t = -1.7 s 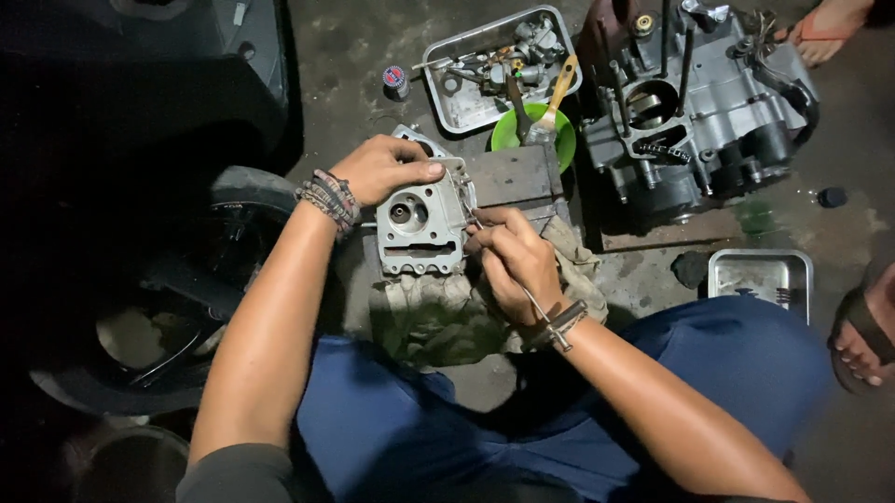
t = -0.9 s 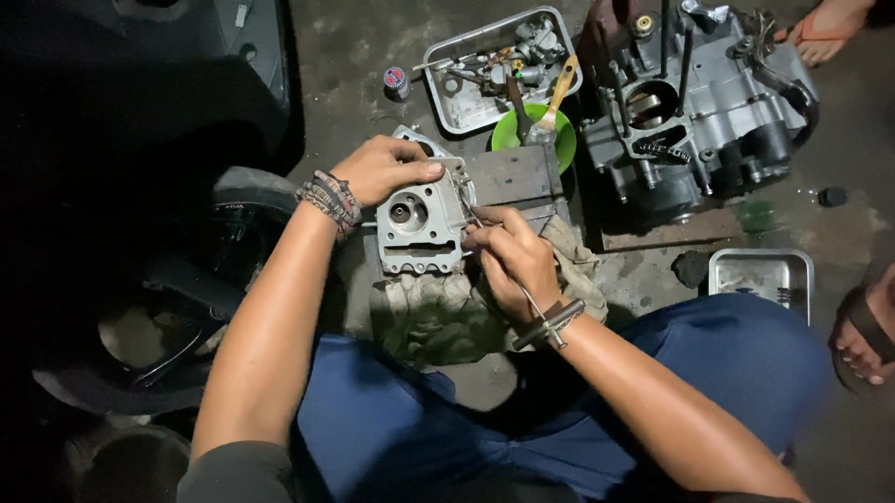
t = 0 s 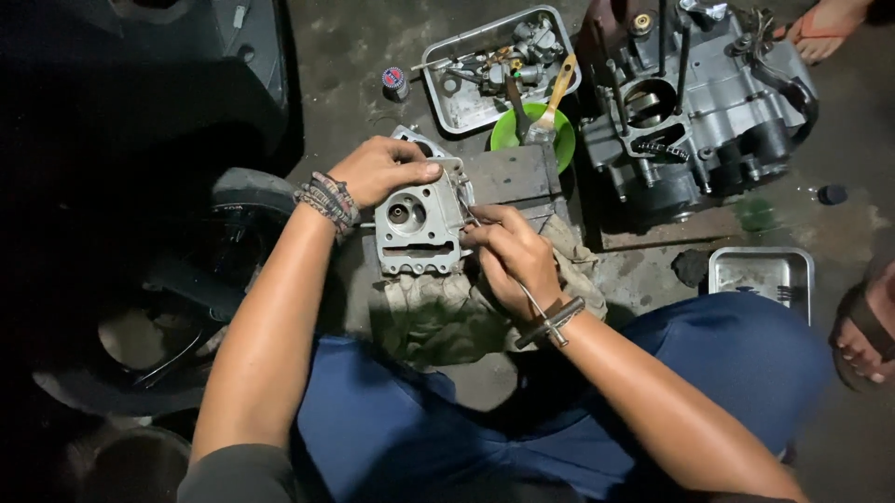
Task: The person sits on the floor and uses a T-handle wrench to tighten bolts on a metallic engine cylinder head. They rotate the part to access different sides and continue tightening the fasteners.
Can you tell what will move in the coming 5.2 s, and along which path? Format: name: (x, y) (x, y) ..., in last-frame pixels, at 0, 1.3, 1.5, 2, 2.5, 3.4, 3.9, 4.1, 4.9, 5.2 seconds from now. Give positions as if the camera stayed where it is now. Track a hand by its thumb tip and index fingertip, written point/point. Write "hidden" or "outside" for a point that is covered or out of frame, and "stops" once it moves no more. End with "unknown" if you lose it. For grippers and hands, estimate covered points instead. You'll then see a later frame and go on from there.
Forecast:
silver engine cylinder head: (422, 219) (423, 219) (423, 218) (422, 218) (420, 219) (421, 234) stops
T-handle wrench: (522, 285) (524, 286) (523, 281) (519, 281) (534, 275) (566, 263) (570, 252) (572, 256) (559, 278) (560, 272)
left hand: (435, 173)/(426, 177) (433, 171)/(426, 178) (430, 168)/(423, 176) (431, 167)/(425, 174) (429, 171)/(423, 176) (436, 205)/(424, 182) (451, 224)/(435, 194) stops
right hand: (488, 237)/(463, 245) (487, 238)/(465, 243) (488, 234)/(464, 237) (488, 236)/(460, 236) (492, 233)/(468, 235) (498, 233)/(485, 238) (504, 235)/(498, 251) (504, 236)/(498, 253) (497, 243)/(493, 259) (501, 243)/(493, 261)

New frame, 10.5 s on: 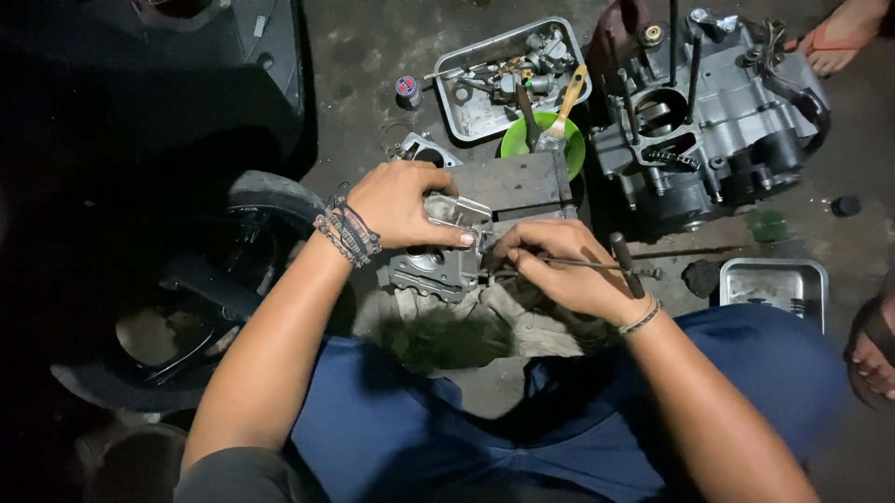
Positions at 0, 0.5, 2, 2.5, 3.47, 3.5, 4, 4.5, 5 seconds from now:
T-handle wrench: (582, 263) (579, 275) (586, 262) (583, 273) (556, 298) (554, 296) (558, 293) (563, 293) (548, 301)
left hand: (467, 240)/(450, 203) (469, 240)/(450, 202) (462, 229)/(446, 195) (462, 216)/(445, 187) (456, 205)/(440, 187) (456, 205)/(440, 188) (459, 206)/(443, 189) (458, 199)/(445, 188) (458, 199)/(445, 190)
right hand: (512, 244)/(508, 266) (518, 252)/(512, 269) (517, 243)/(506, 254) (512, 247)/(501, 252) (503, 257)/(497, 242) (504, 256)/(498, 241) (519, 251)/(497, 221) (516, 260)/(496, 235) (509, 268)/(492, 242)

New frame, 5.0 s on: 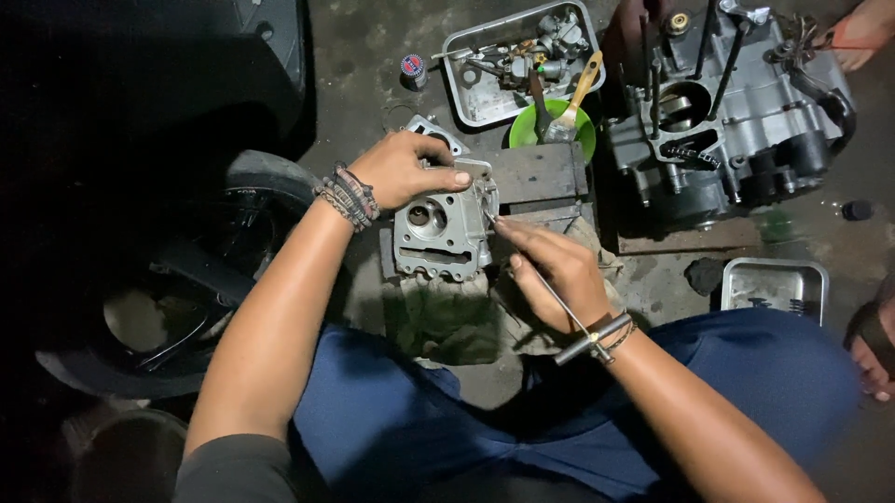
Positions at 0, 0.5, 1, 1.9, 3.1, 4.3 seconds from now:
silver engine cylinder head: (443, 221) (442, 220) (443, 220) (446, 203) (455, 215) (462, 189)
T-handle wrench: (554, 293) (555, 273) (566, 276) (582, 253) (631, 259) hidden
left hand: (463, 183)/(450, 173) (462, 181)/(449, 173) (465, 179)/(450, 174) (473, 148)/(441, 155) (508, 188)/(460, 171) (457, 241)/(477, 120)
right hand: (514, 257)/(498, 229) (521, 241)/(512, 206) (525, 242)/(505, 207) (528, 230)/(516, 210) (598, 232)/(570, 207) (535, 260)/(515, 225)

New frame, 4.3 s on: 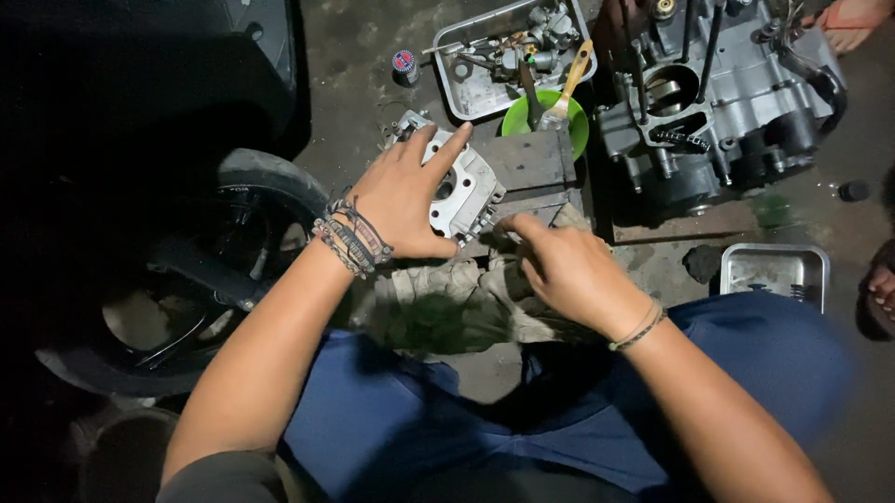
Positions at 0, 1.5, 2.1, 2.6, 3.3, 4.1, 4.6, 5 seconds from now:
T-handle wrench: hidden (589, 268) (577, 274) (563, 277) (564, 276) (567, 276) (567, 279) (558, 284)
left hand: (451, 244)/(467, 123) (460, 222)/(463, 114) (462, 223)/(466, 117) (460, 227)/(470, 117) (458, 227)/(472, 119) (456, 228)/(470, 119) stops
right hand: (529, 260)/(508, 226) (563, 248)/(550, 198) (528, 231)/(504, 222) (515, 235)/(494, 228) (511, 232)/(497, 230) (512, 233)/(500, 233) (516, 231)/(499, 233) (505, 240)/(496, 239)

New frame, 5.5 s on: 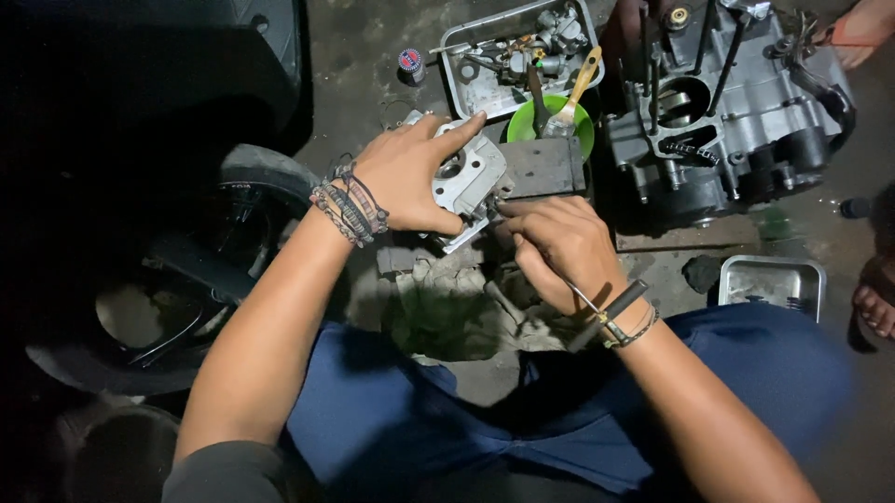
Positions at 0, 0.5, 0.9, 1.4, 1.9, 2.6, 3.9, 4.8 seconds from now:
T-handle wrench: (565, 281) (560, 286) (570, 283) (549, 296) (549, 293) (553, 291) (560, 281) (557, 282)
right hand: (514, 231)/(505, 237) (507, 239)/(501, 240) (515, 234)/(508, 235) (495, 250)/(494, 248) (499, 244)/(496, 245) (501, 248)/(493, 254) (504, 237)/(496, 245) (504, 241)/(497, 250)

